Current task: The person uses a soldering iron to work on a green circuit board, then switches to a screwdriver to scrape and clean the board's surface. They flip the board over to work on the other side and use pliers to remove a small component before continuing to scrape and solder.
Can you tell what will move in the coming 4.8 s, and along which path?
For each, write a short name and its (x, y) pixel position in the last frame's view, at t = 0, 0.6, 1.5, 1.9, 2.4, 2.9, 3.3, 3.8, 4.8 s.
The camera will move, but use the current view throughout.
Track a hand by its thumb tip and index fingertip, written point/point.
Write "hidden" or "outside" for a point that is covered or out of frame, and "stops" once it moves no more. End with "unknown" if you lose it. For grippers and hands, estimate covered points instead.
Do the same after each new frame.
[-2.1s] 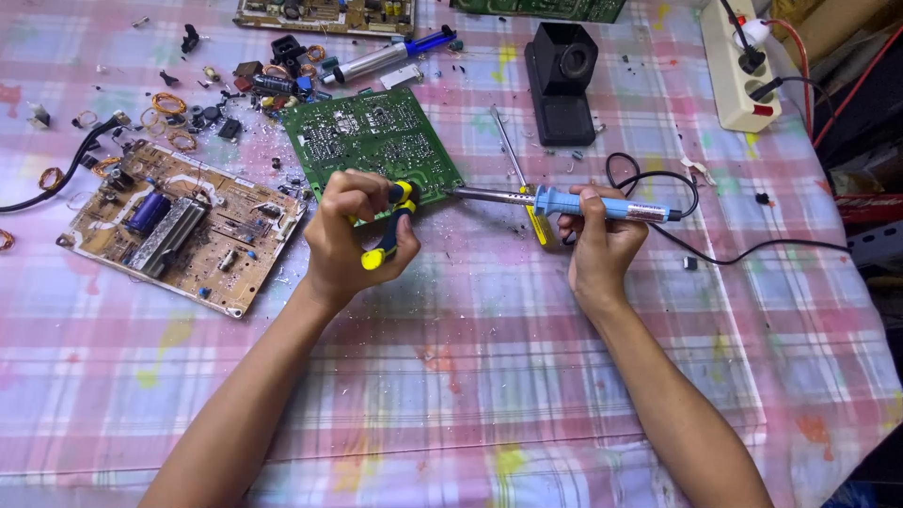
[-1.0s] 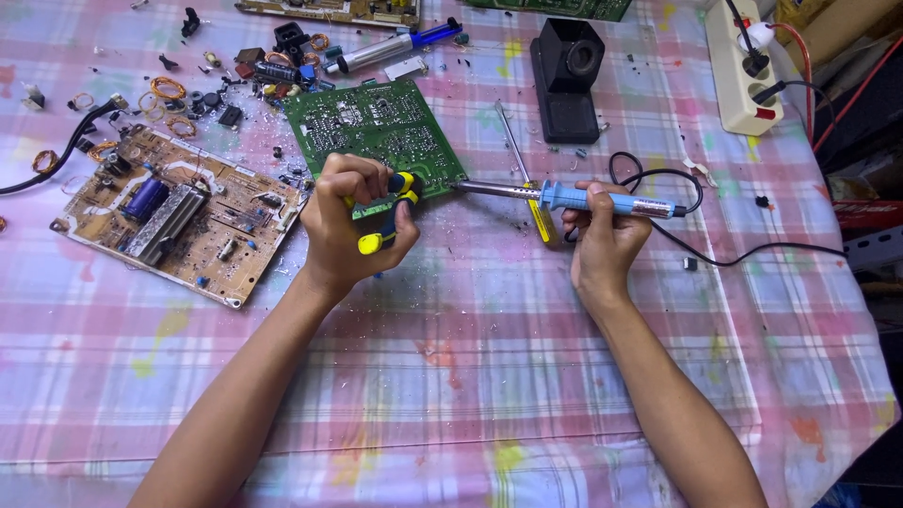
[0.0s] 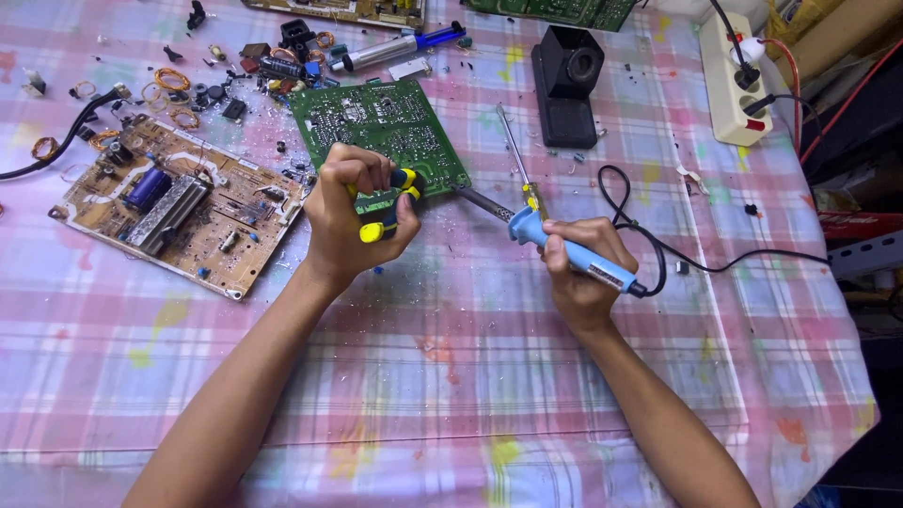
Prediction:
blue soldering iron: (542, 234) (571, 209) (566, 209) (565, 208) (573, 197) (550, 222) (517, 254) (566, 217) (544, 235)
right hand: (553, 232)/(549, 235) (602, 197)/(588, 203) (594, 195)/(583, 199) (593, 194)/(582, 199) (603, 189)/(588, 192) (568, 213)/(561, 219) (519, 260)/(519, 257) (587, 213)/(569, 214) (557, 232)/(553, 232)

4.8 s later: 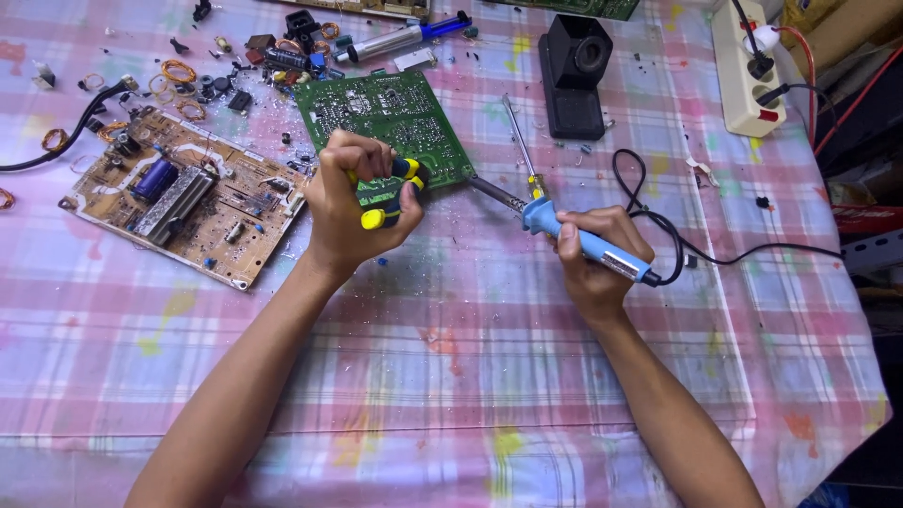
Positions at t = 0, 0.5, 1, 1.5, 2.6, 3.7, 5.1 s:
blue soldering iron: (552, 223) (552, 214) (570, 200) (564, 204) (563, 205) (569, 196) (573, 200)
right hand: (565, 220)/(561, 220) (570, 209)/(564, 213) (591, 191)/(582, 198) (589, 197)/(576, 199) (585, 198)/(575, 202) (594, 186)/(582, 194) (597, 191)/(586, 196)

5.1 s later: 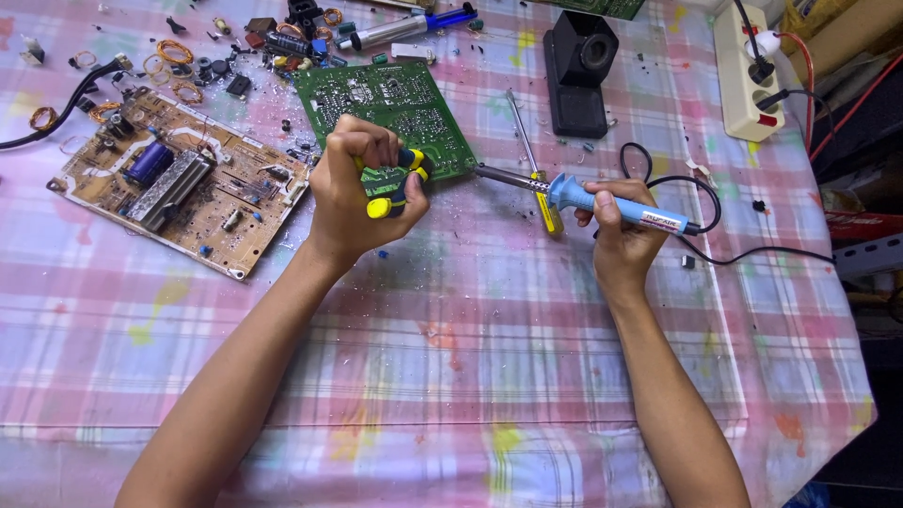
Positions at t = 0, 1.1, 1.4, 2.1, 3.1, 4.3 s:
blue soldering iron: (578, 196) (562, 208) (559, 211) (574, 198) (581, 161) (545, 84)
left hand: (412, 170)/(377, 168) (399, 155)/(357, 151) (403, 158)/(358, 155) (401, 158)/(356, 154) (401, 159)/(358, 150) (397, 156)/(356, 146)
right hand: (603, 188)/(591, 193) (580, 206)/(570, 206) (574, 211)/(566, 210) (597, 193)/(580, 194) (602, 147)/(596, 153) (549, 58)/(554, 54)

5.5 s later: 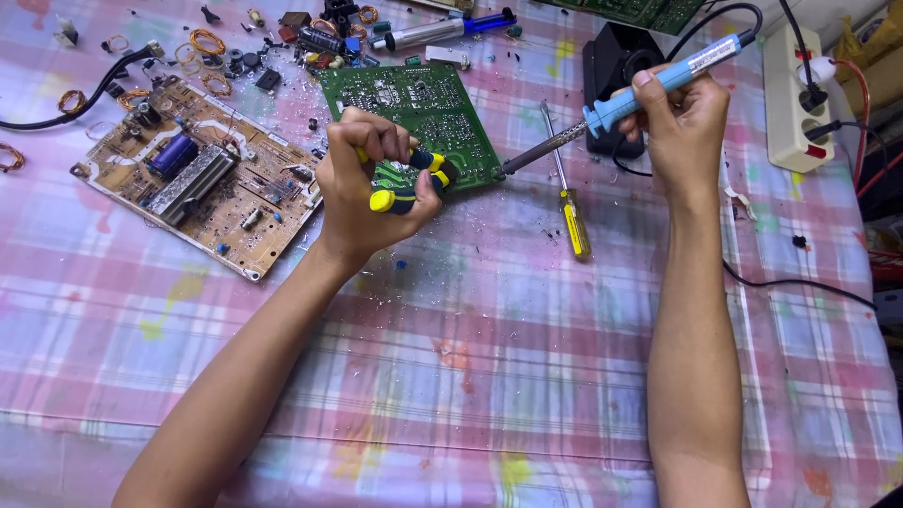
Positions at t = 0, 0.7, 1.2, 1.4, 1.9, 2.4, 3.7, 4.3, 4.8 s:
right hand: (638, 73)/(639, 83) (625, 80)/(628, 86) (614, 82)/(627, 83) (613, 77)/(622, 85) (631, 66)/(633, 78) (623, 71)/(625, 83) stops

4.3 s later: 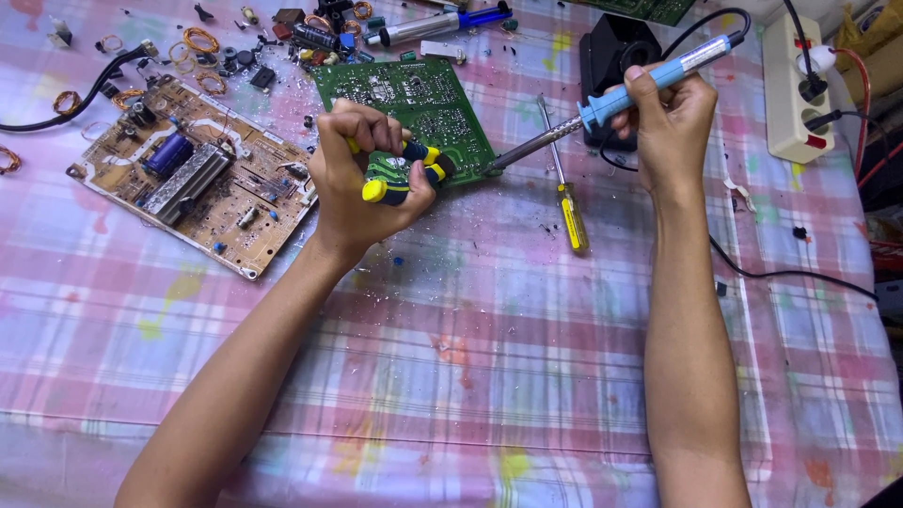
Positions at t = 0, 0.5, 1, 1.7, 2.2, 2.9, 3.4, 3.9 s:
blue soldering iron: (608, 104) (605, 105) (591, 105) (688, 81) (657, 110) stops
yellow and black pliers: (409, 168) (410, 168) (424, 188) (417, 200) (309, 157) (330, 163) (324, 160) (319, 167)
green circuit board with tan reverse side: (406, 124) (405, 124) (400, 128) (387, 137) (397, 135) (409, 116) (410, 114) (418, 120)
yellow-handled screwdriver: (560, 178) (560, 178) (560, 178) (560, 178) (561, 182) (579, 168) (580, 175) (581, 177)
left hand: (415, 158)/(369, 149) (418, 159)/(369, 151) (442, 185)/(398, 175) (436, 198)/(402, 194) (391, 164)/(385, 170) (394, 179)/(374, 158) (372, 149)/(362, 139) (381, 139)/(363, 142)
right hand: (630, 68)/(628, 80) (626, 67)/(626, 79) (608, 66)/(615, 75) (685, 75)/(694, 75) (564, 200)/(588, 182) (597, 192)/(597, 176) (588, 190)/(591, 179) (583, 189)/(589, 178)

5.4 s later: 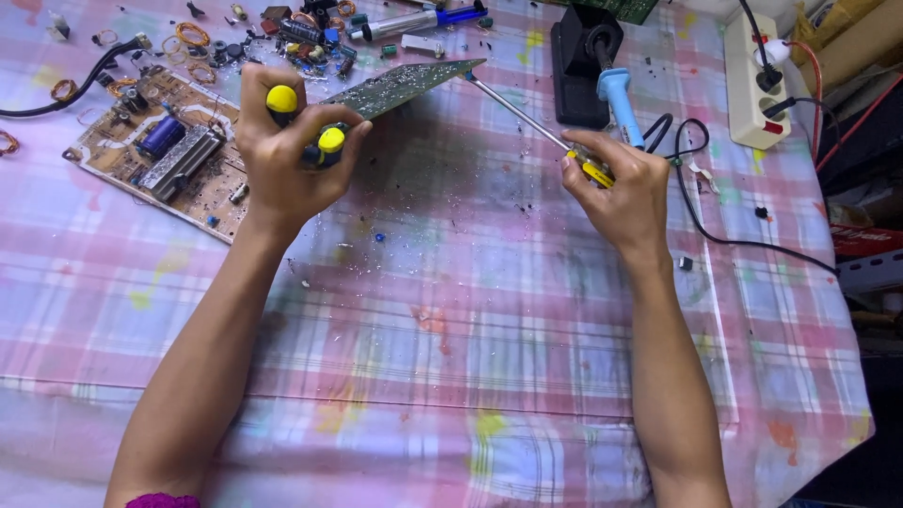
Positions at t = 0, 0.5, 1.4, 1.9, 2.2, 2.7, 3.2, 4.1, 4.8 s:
yellow and black pliers: (302, 133) (334, 166) (336, 169) (326, 132) (337, 130) (351, 128) (371, 112) (385, 155) (382, 154)
green circuit board with tan reverse side: (391, 90) (382, 123) (390, 120) (406, 92) (429, 127) (459, 171) (455, 217) stops
yellow-handled screwdriver: (563, 147) (562, 169) (547, 187) (561, 179) (576, 168) (580, 166) (561, 186) (534, 187) (520, 184)
left hand: (372, 117)/(350, 116) (394, 199)/(392, 190) (382, 202)/(393, 190) (382, 132)/(369, 121) unknown
right hand: (566, 156)/(565, 136) (567, 181)/(566, 167) (550, 202)/(555, 189) (559, 185)/(557, 176) (571, 171)/(570, 169) (571, 167)/(568, 162) (560, 190)/(553, 178) (548, 206)/(542, 193) (540, 203)/(532, 184)

